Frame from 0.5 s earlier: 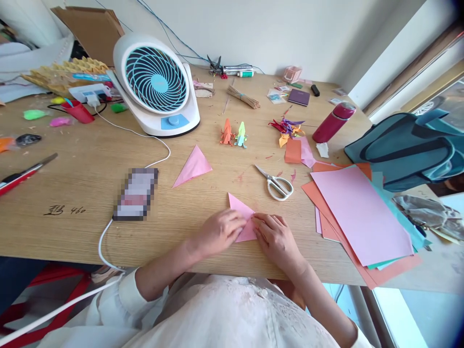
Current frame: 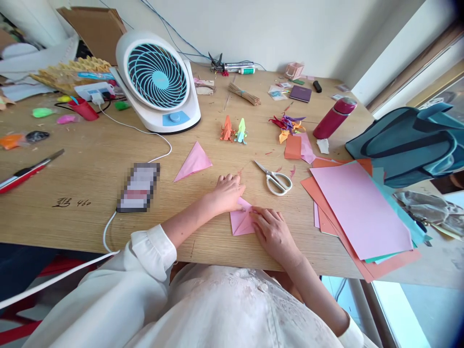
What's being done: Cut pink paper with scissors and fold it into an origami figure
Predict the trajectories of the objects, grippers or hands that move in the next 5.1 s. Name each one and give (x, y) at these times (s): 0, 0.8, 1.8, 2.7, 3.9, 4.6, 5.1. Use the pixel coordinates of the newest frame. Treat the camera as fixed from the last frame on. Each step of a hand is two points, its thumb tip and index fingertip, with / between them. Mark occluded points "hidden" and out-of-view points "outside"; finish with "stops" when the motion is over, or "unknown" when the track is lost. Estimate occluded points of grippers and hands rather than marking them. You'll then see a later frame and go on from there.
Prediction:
folded pink origami paper: (241, 218) (242, 221) (244, 218) (246, 217) (247, 216) (249, 223) (250, 225)
left hand: (244, 208)/(239, 197) (253, 212)/(249, 207) (247, 199)/(247, 199) (251, 204)/(247, 202) (250, 200)/(250, 201) (242, 215)/(249, 217) (244, 224)/(250, 223)
right hand: (254, 223)/(248, 216) (258, 226)/(250, 220) (257, 221)/(254, 215) (260, 218)/(255, 211) (261, 219)/(257, 210) (258, 219)/(253, 213) (257, 223)/(249, 215)

